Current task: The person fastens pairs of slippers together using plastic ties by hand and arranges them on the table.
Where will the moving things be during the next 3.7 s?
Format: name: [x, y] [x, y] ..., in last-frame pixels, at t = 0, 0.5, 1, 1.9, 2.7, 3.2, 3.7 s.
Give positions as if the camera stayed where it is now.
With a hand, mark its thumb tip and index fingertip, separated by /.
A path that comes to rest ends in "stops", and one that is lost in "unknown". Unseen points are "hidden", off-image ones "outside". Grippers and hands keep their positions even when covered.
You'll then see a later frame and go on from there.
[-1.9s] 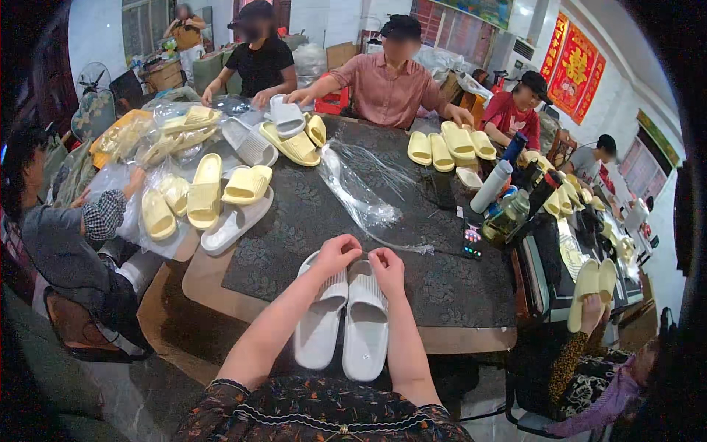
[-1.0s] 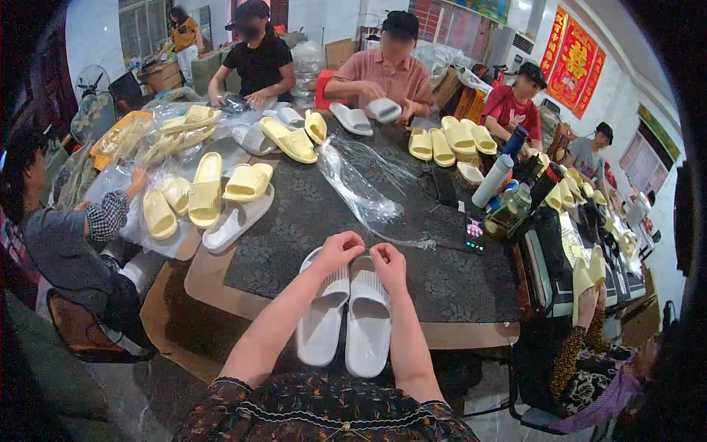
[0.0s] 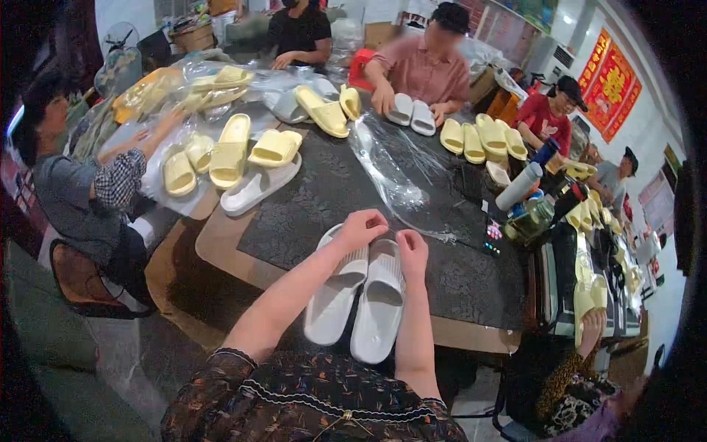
pair of light gray slippers: [358, 294] [358, 294] [357, 293] [439, 308] [483, 307] stops
pair of yellow slippers: [251, 149] [251, 149] [251, 149] [323, 165] [364, 253] [358, 277] [353, 287]
left hand: [384, 232]/[384, 229] [385, 228]/[383, 227] [317, 157]/[304, 150] [272, 145]/[280, 153] [344, 224]/[320, 229] [346, 239]/[324, 238] [352, 249]/[334, 251]
right hand: [398, 234]/[398, 235] [399, 234]/[400, 234] [365, 313]/[375, 302] [444, 300]/[453, 311] [380, 295]/[401, 252] [404, 293]/[418, 276] [377, 248]/[384, 236]

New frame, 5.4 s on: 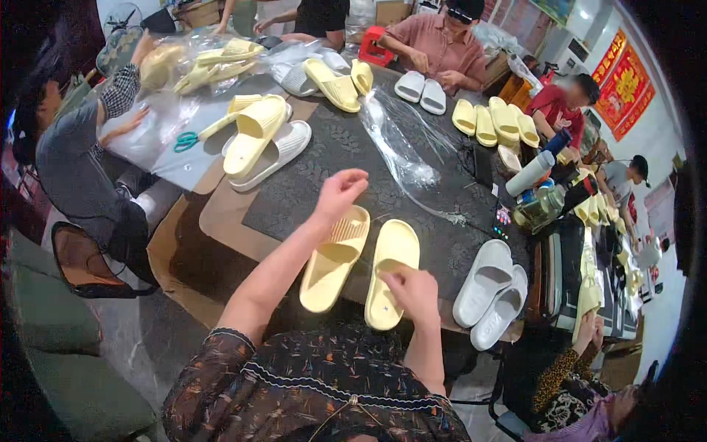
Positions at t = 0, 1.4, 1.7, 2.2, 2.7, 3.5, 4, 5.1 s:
pair of yellow slippers: [362, 266] [424, 265] [498, 281] [519, 281] stops
pair of yellow slippers: [250, 130] [279, 112] [352, 216] [352, 236] [346, 238] [355, 245] stops
left hand: [364, 185]/[364, 176] [291, 160]/[257, 112] [364, 249]/[362, 198] [378, 262]/[381, 219] [342, 204]/[331, 184] [351, 211]/[347, 200] [378, 214]/[379, 210] [378, 220]/[375, 218]
right hand: [384, 274]/[394, 273] [420, 260]/[429, 270] [493, 275]/[497, 286] [524, 273]/[527, 282] [422, 233]/[429, 223] [357, 236]/[359, 232] [391, 215]/[390, 213] [389, 221]/[389, 222]

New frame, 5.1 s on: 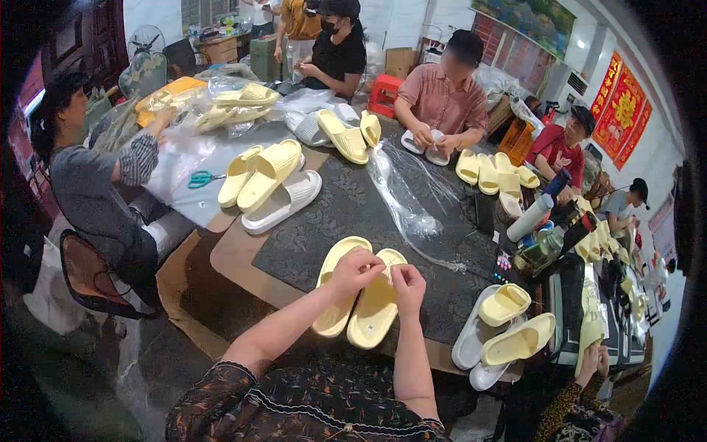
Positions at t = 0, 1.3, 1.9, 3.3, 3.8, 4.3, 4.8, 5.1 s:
pair of yellow slippers: [358, 293] [358, 293] [360, 296] [379, 293] [540, 304] [548, 315] [542, 310] [542, 310]
pair of yellow slippers: [260, 175] [260, 175] [260, 175] [307, 210] [348, 278] [352, 282] [359, 295] [362, 300]
left hand: [381, 268]/[379, 266] [378, 256]/[376, 256] [356, 243]/[356, 228] [310, 227]/[294, 211] [353, 297]/[338, 278] [359, 302]/[349, 278] [369, 318]/[361, 291] [369, 325]/[370, 298]
right hand: [392, 270]/[392, 271] [383, 295]/[385, 296] [362, 290]/[375, 288] [373, 300]/[385, 297] [542, 308]/[548, 311] [554, 310]/[560, 317] [410, 271]/[413, 266] [376, 260]/[376, 258]

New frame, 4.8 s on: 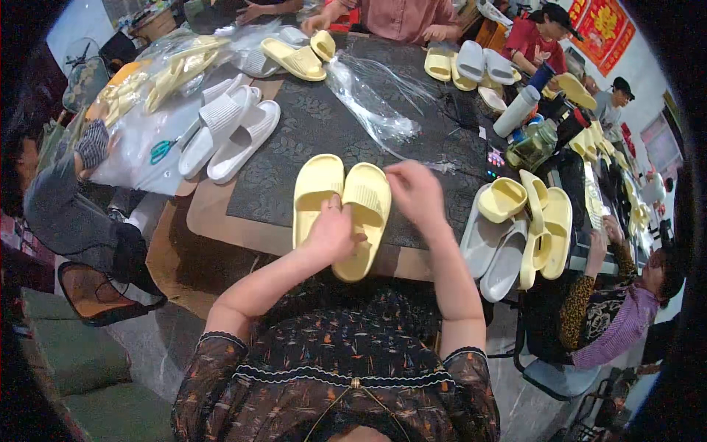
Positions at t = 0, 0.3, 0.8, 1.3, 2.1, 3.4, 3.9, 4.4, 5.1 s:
pair of yellow slippers: [341, 215] [346, 220] [345, 231] stops
left hand: [360, 237]/[344, 210] [360, 246]/[354, 216] [349, 180]/[348, 169] [367, 159]/[367, 157] [360, 171]/[356, 169] [360, 166]/[359, 161] [364, 171]/[362, 167] [361, 168]/[360, 166] [354, 161]/[353, 159]
right hand: [391, 178]/[393, 172] [355, 174]/[354, 172] [382, 157]/[384, 159] [373, 172]/[377, 163] [382, 165]/[383, 167] [376, 168]/[378, 170] [373, 169]/[376, 170] [373, 169]/[376, 171] [379, 167]/[381, 169]

